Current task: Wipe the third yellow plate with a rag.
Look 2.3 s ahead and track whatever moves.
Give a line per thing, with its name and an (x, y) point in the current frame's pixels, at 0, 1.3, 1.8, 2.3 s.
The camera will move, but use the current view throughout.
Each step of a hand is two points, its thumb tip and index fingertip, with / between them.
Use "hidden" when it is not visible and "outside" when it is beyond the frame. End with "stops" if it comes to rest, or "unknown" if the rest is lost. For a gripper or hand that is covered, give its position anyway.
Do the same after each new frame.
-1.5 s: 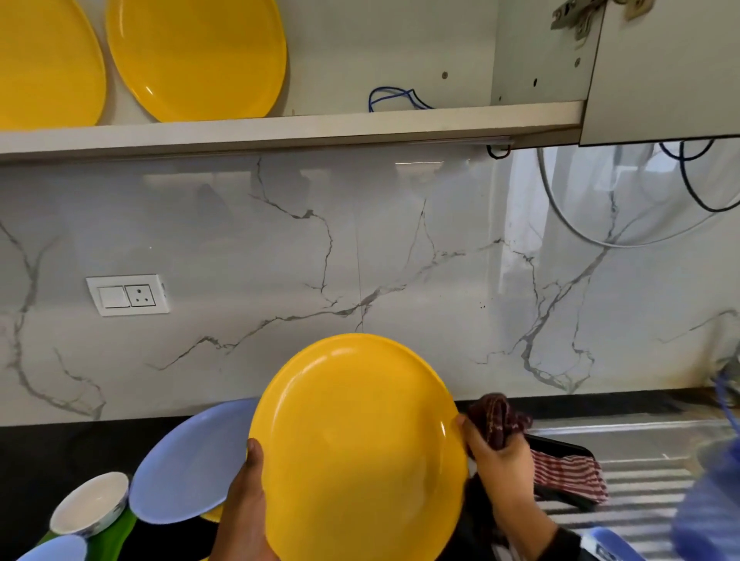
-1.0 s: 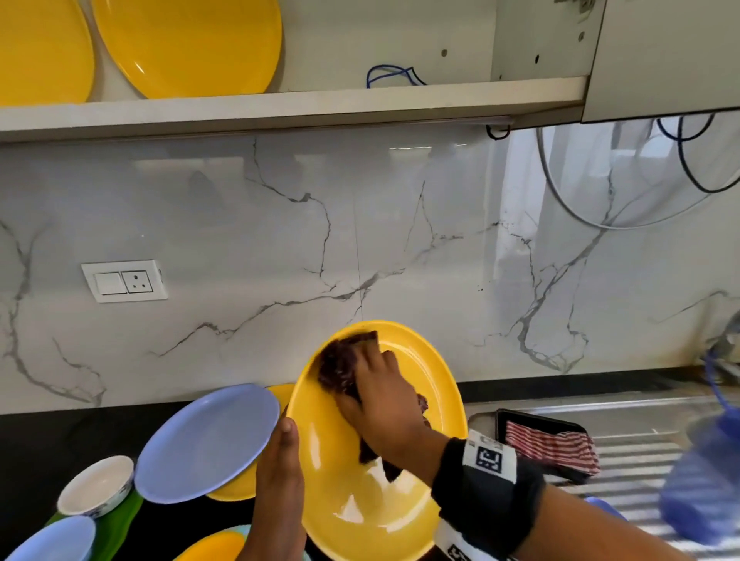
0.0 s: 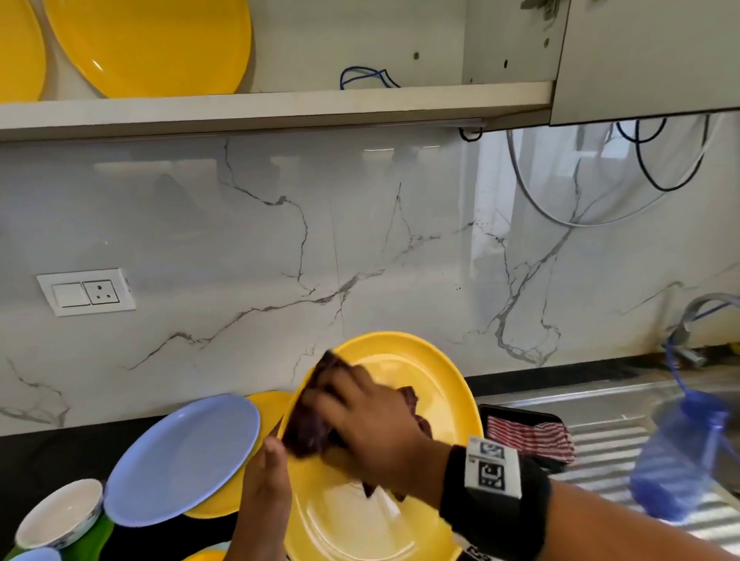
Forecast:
yellow plate: (379, 457) (377, 472) (339, 456) (376, 501)
dark maroon checked rag: (324, 414) (363, 392) (353, 551) (459, 422)
left hand: (250, 426)/(311, 414) (312, 423)/(315, 410) (277, 414)/(266, 401) (314, 452)/(312, 499)
right hand: (325, 444)/(314, 396) (353, 404)/(349, 363) outside (420, 429)/(423, 399)

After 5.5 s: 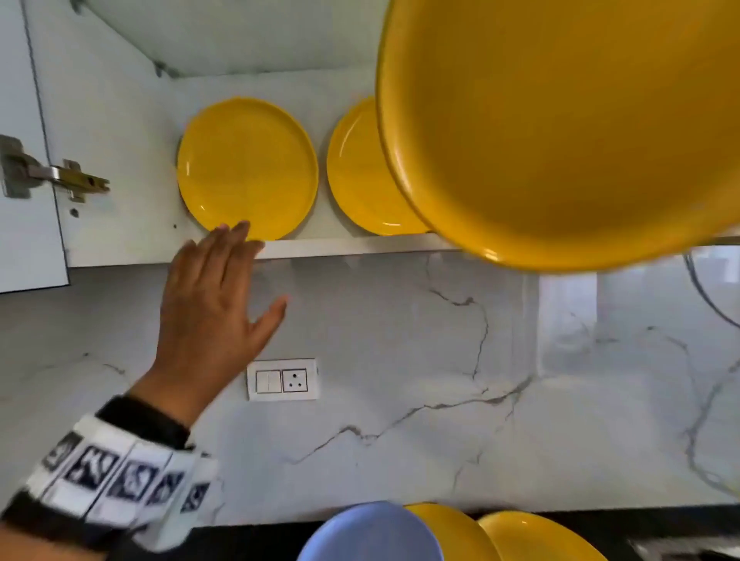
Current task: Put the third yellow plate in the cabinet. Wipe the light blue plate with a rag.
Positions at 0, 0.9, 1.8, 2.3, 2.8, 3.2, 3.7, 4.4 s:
yellow plate: hidden (407, 153) (395, 166) hidden hidden hidden hidden hidden

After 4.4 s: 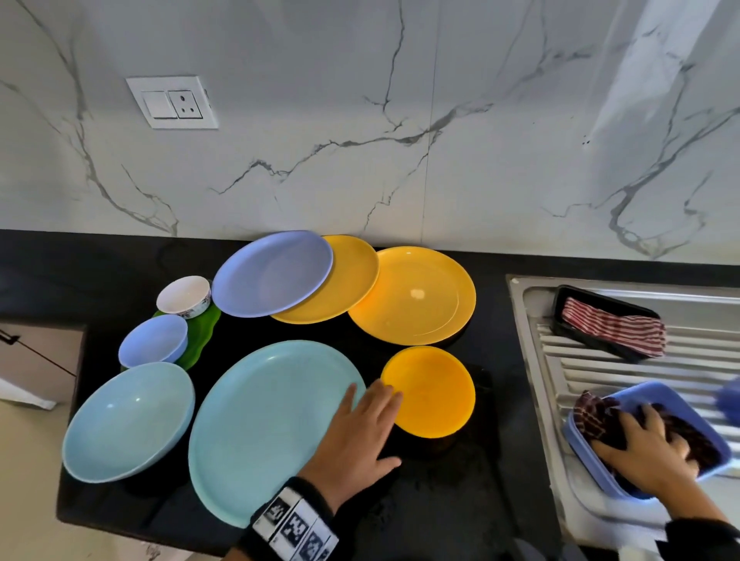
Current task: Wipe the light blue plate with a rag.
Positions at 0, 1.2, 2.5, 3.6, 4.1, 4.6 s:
dark maroon checked rag: (630, 434) hidden (207, 232) (111, 295) (108, 279) (140, 244)
light blue plate: (275, 430) (272, 322) (159, 315) (164, 296) (138, 298) (139, 281)
left hand: (398, 472)/(391, 400) (193, 284)/(222, 287) (119, 270)/(128, 322) (148, 322)/(153, 315) (49, 311)/(150, 286) (78, 280)/(127, 302)

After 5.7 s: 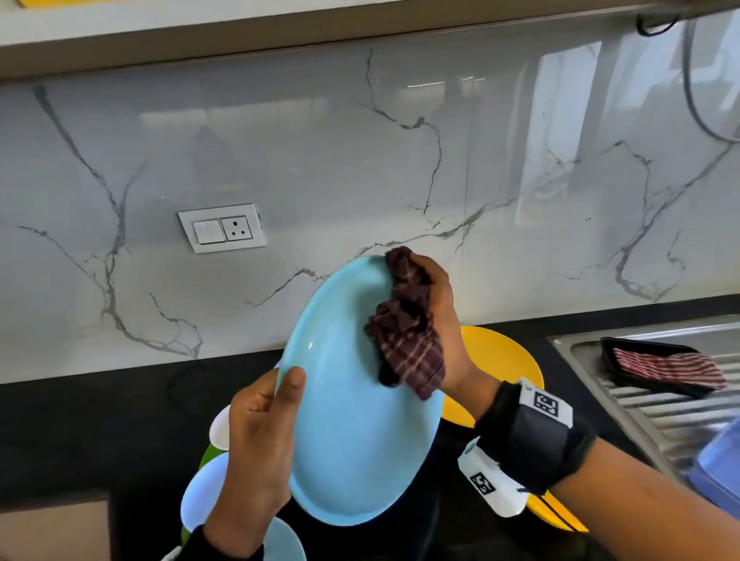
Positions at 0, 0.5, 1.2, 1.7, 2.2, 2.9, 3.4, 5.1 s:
dark maroon checked rag: (407, 327) (389, 348) (357, 385) (342, 409) (404, 404) (349, 377) (479, 310) (457, 349)
light blue plate: (358, 393) (359, 352) (366, 367) (348, 352) (327, 359) (347, 391) (423, 337) (402, 347)
left hand: (307, 381)/(325, 386) (311, 372)/(312, 389) (312, 357)/(341, 358) (301, 336)/(335, 338) (291, 344)/(310, 336) (327, 372)/(316, 406) (412, 394)/(363, 436) (399, 396)/(390, 412)

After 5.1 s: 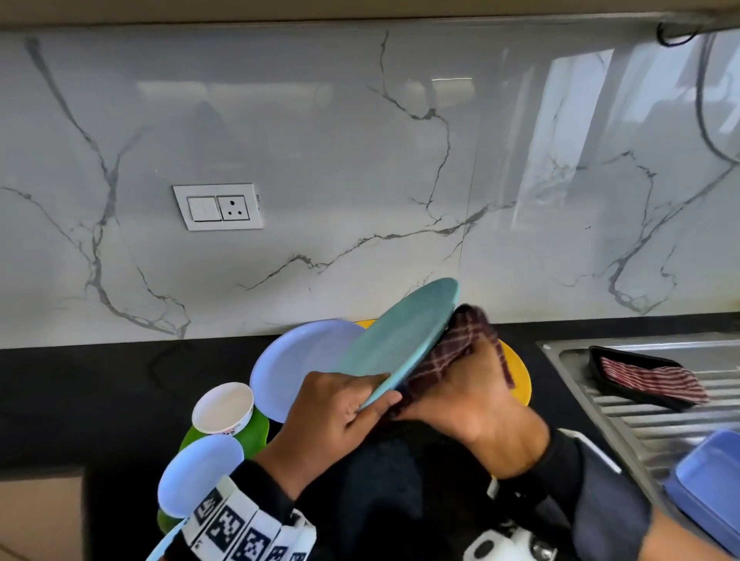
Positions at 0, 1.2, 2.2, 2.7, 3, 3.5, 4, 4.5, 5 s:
dark maroon checked rag: (453, 347) (472, 367) (351, 374) (367, 463) (422, 361) (408, 469) (332, 437) (325, 424) (403, 330)
light blue plate: (399, 341) (365, 375) (371, 407) (360, 380) (358, 390) (363, 392) (367, 394) (365, 428) (357, 417)
left hand: (393, 390)/(382, 406) (353, 434)/(317, 382) (309, 406)/(337, 379) (267, 401)/(310, 392) (281, 412)/(327, 377) (284, 406)/(331, 378) (269, 409)/(325, 402) (267, 403)/(340, 376) (322, 404)/(327, 347)
right hand: (450, 316)/(402, 320) (448, 370)/(448, 353) (318, 400)/(375, 316) (361, 495)/(328, 476) (398, 377)/(402, 327) (394, 498)/(364, 465) (328, 477)/(291, 421) (319, 409)/(285, 416) (404, 310)/(412, 273)

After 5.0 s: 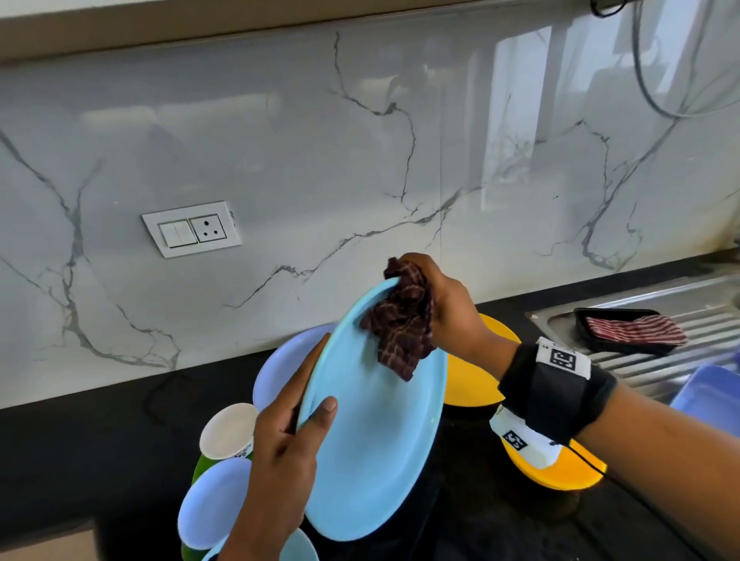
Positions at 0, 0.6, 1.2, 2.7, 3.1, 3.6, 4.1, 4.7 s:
dark maroon checked rag: (400, 322) (402, 372) (422, 326) (433, 400) (379, 388) (333, 373) (320, 490) (310, 343)
light blue plate: (373, 411) (338, 328) (364, 418) (330, 408) (351, 417) (390, 423) (367, 404) (374, 434)
left hand: (336, 405)/(334, 348) (308, 379)/(268, 307) (302, 426)/(327, 402) (261, 423)/(296, 394) (275, 443)/(316, 398) (300, 417)/(336, 384) (255, 427)/(340, 425) (338, 429)/(326, 385)
right hand: (398, 301)/(400, 264) (381, 362)/(391, 352) (430, 331)/(440, 278) (431, 400)/(397, 380) (394, 374)/(395, 343) (306, 442)/(312, 348) (347, 541)/(300, 503) (319, 374)/(295, 338)

